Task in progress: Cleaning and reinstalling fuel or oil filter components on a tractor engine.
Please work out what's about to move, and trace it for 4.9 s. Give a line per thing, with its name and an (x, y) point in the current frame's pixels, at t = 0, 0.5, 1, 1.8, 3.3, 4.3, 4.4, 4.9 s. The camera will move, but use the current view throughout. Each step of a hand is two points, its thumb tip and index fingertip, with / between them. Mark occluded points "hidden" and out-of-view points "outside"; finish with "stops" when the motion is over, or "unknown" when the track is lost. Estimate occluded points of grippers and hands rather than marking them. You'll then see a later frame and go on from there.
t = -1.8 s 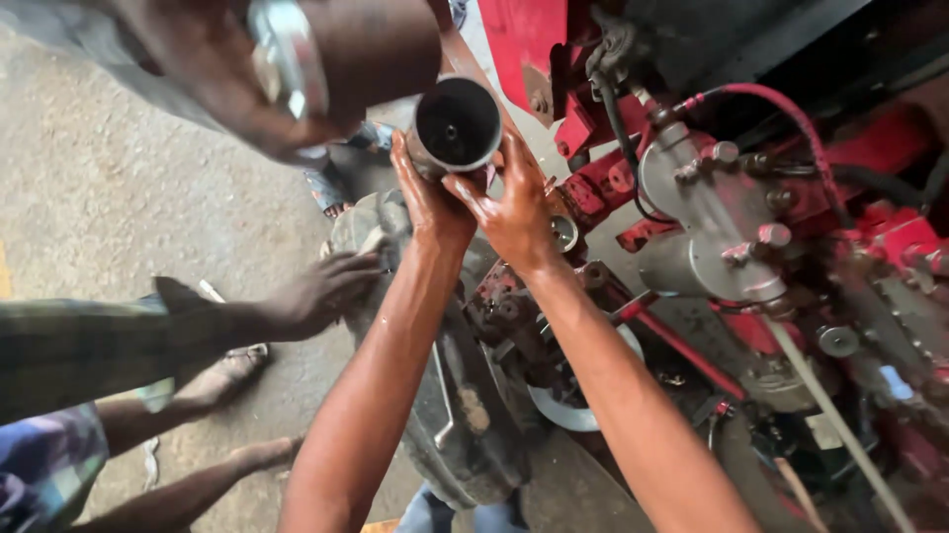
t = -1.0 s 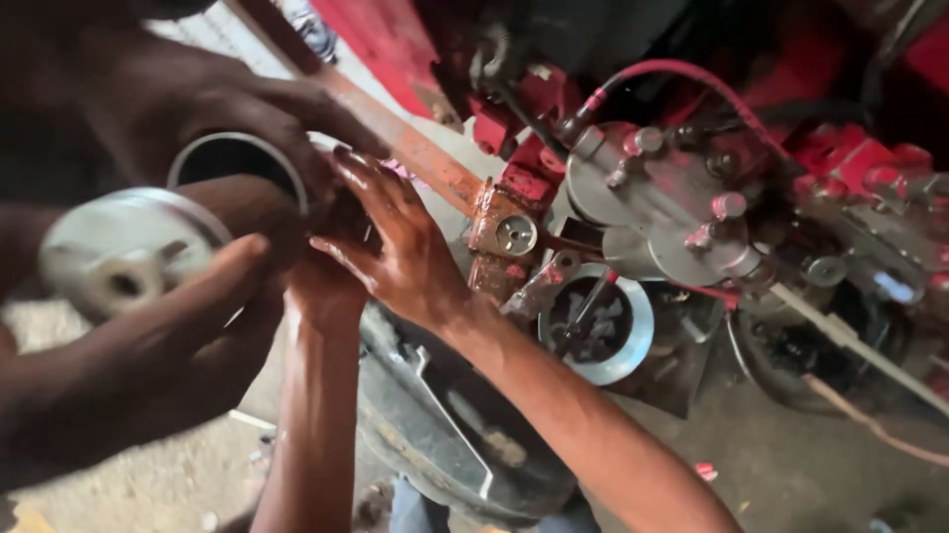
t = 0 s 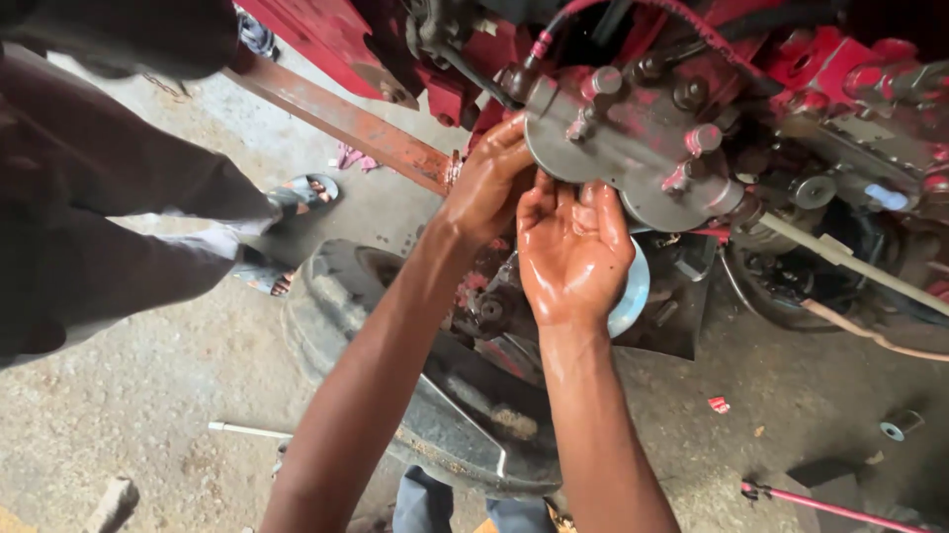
left hand: (547, 139)/(559, 130) (556, 124)/(566, 102) (541, 102)/(554, 97) (563, 107)/(556, 108) (570, 150)/(574, 153) (428, 180)/(422, 155) (452, 176)/(454, 159) (609, 128)/(632, 116)
right hand: (614, 187)/(597, 162) (609, 180)/(592, 160) (627, 169)/(618, 154) (615, 163)/(611, 149) (637, 192)/(674, 167) (642, 185)/(696, 159) (636, 183)/(697, 163) (687, 177)/(679, 150)

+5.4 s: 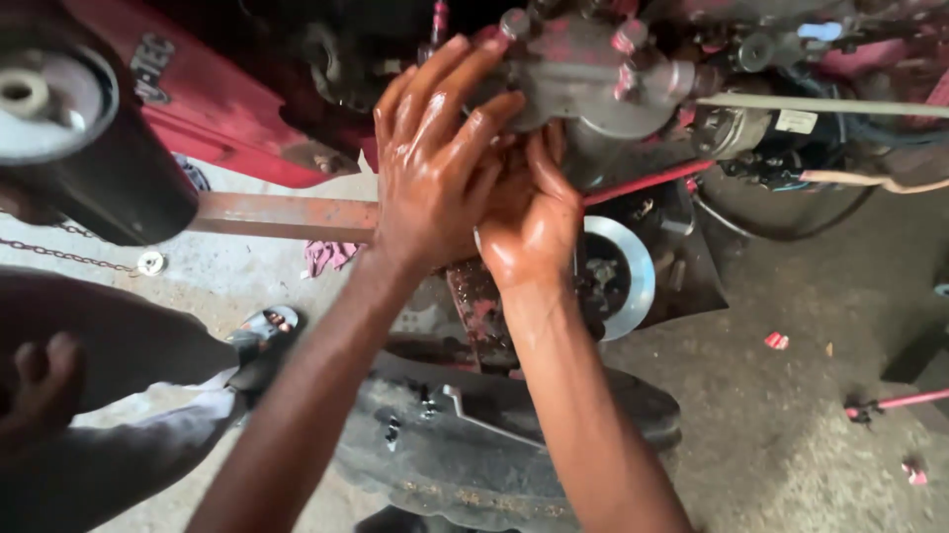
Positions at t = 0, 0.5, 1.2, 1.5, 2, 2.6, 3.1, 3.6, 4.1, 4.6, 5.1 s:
left hand: (492, 156)/(501, 100) (479, 91)/(480, 68) (439, 82)/(455, 52) (458, 67)/(466, 40) (471, 69)/(482, 41) (469, 79)/(495, 13) (475, 76)/(495, 7) (483, 80)/(500, 26) (478, 74)/(491, 26) (474, 78)/(482, 25) (472, 66)/(485, 12)
right hand: (541, 144)/(541, 111) (509, 125)/(536, 50) (525, 61)/outside (549, 80)/outside (570, 13)/outside outside outside outside outside outside outside

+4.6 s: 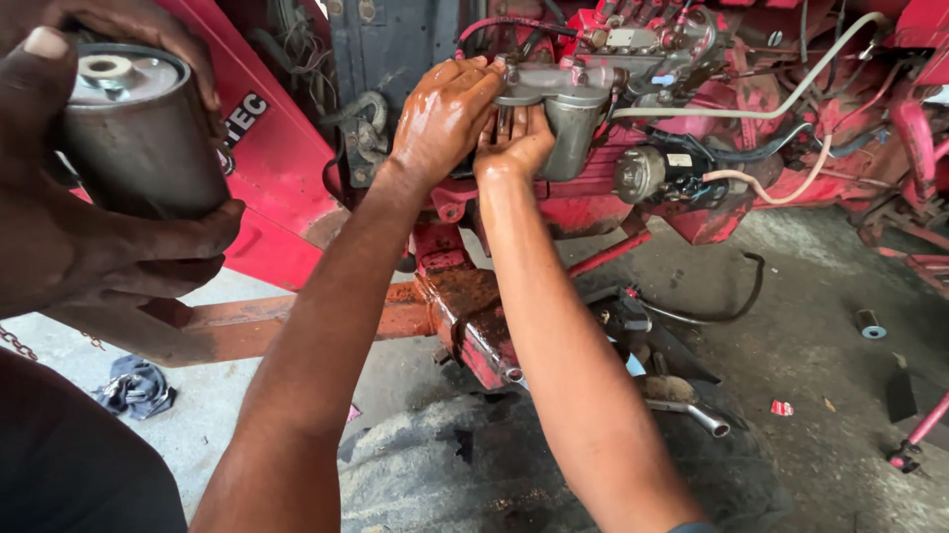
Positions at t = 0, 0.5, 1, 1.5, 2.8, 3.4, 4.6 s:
right hand: (541, 100)/(528, 89) (534, 97)/(530, 92) (532, 105)/(536, 89) (538, 97)/(533, 95) (517, 112)/(531, 101) stops

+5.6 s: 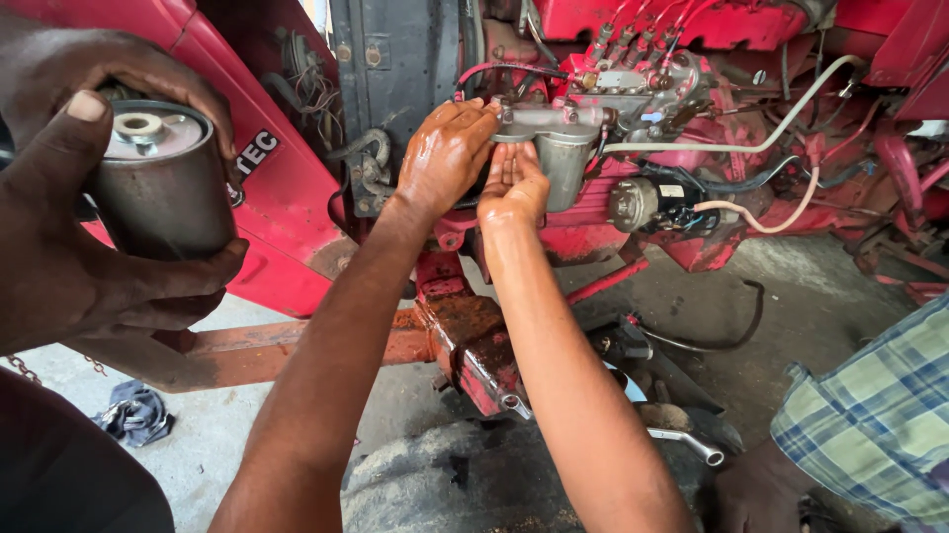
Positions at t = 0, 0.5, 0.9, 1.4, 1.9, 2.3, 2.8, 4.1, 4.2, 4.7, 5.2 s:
grey metal filter bowl: (163, 184) (163, 184) (163, 184) (163, 184) (163, 184) (163, 184) (163, 184) (163, 184) (163, 184) (163, 184) (236, 351)
left hand: (490, 139)/(496, 112) (488, 139)/(494, 112) (488, 140)/(496, 110) (485, 147)/(496, 112) (478, 147)/(491, 109) (476, 150)/(489, 113) (473, 149)/(486, 111) (466, 139)/(483, 106) (464, 136)/(483, 105) (461, 136)/(472, 88) (287, 403)/(304, 377)
right hand: (526, 148)/(526, 139) (520, 158)/(525, 136) (522, 152)/(527, 142) (524, 152)/(527, 135) (508, 157)/(520, 126) (494, 152)/(504, 112) (505, 146)/(510, 114) (518, 136)/(515, 132) (512, 141)/(513, 130) (463, 171)/(452, 166) (302, 365)/(315, 291)

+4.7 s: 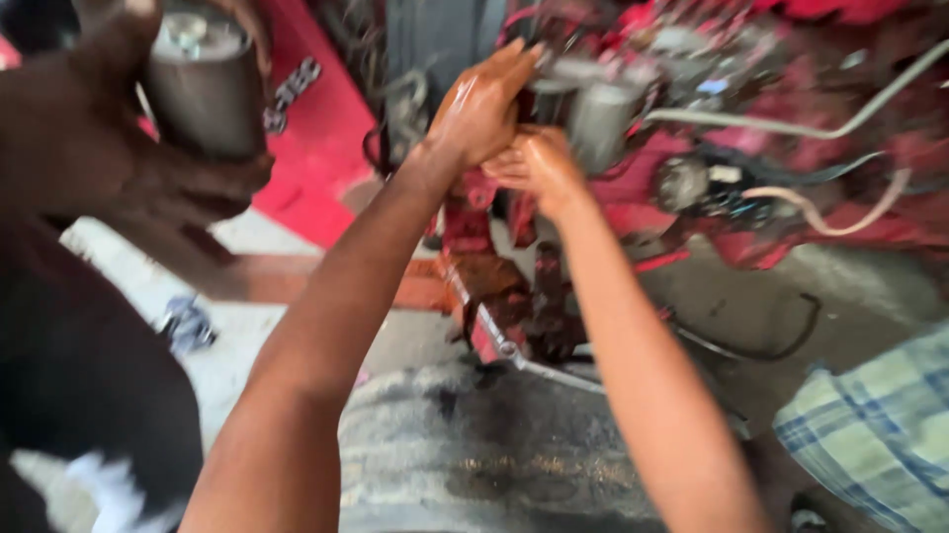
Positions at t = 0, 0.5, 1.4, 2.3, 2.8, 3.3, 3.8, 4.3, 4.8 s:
grey metal filter bowl: (205, 86) (281, 282) (465, 296) (535, 299) (546, 293) (554, 279) (554, 294) stops
filter housing centre bolt: (558, 75) (558, 75) (558, 75) (558, 75) (570, 192) (574, 205) (580, 203) (586, 190) (588, 188)
left hand: (516, 100)/(533, 50) (321, 340)/(338, 320) (323, 386)/(400, 358) (495, 320)/(521, 325) (511, 313)/(535, 314) (522, 302)/(542, 300) stops
right hand: (513, 138)/(502, 133) (340, 298)/(358, 233) (447, 333)/(473, 289) (541, 333)/(544, 288) (579, 237)/(576, 223) (585, 237)/(581, 225) (585, 247)/(580, 233) (595, 242)/(581, 225) (588, 246)/(594, 236)

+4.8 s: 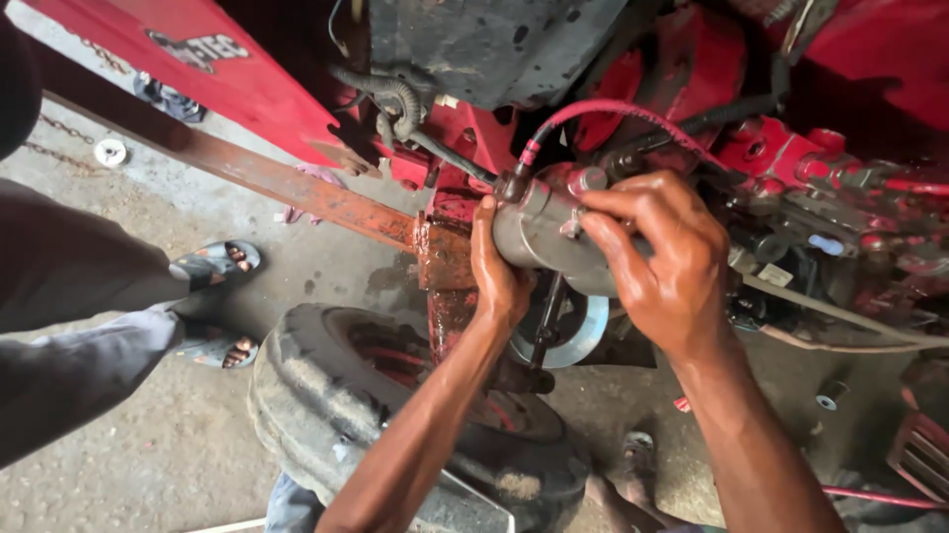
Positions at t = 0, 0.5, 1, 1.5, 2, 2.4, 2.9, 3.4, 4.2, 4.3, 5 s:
grey metal filter bowl: (517, 234) (512, 215) (504, 208) (512, 216) (519, 204) (516, 207) (511, 204) (501, 213) (492, 215) (492, 223) (482, 205)
filter housing centre bolt: (572, 225) (545, 183) (545, 188) (544, 190) (554, 180) (554, 185) hidden hidden hidden (549, 197) (549, 197)
left hand: (484, 204)/(515, 203) (488, 174)/(518, 175) (475, 173)/(508, 174) (482, 176)/(518, 180) (495, 166)/(532, 187) (494, 168)/(530, 188) (487, 168)/(522, 184) (481, 174)/(513, 191) (470, 179)/(501, 189) (463, 185)/(496, 194) (513, 213)/(542, 216)
right hand: (583, 218)/(600, 209) (558, 183)/(593, 168) (558, 188)/(590, 184) (545, 183)/(589, 185) (552, 170)/(601, 174) (558, 173)/(587, 173) (546, 163)/(583, 182) (544, 190)/(566, 181) (544, 194)/(543, 190) (565, 174)/(570, 183) (586, 195)/(601, 211)

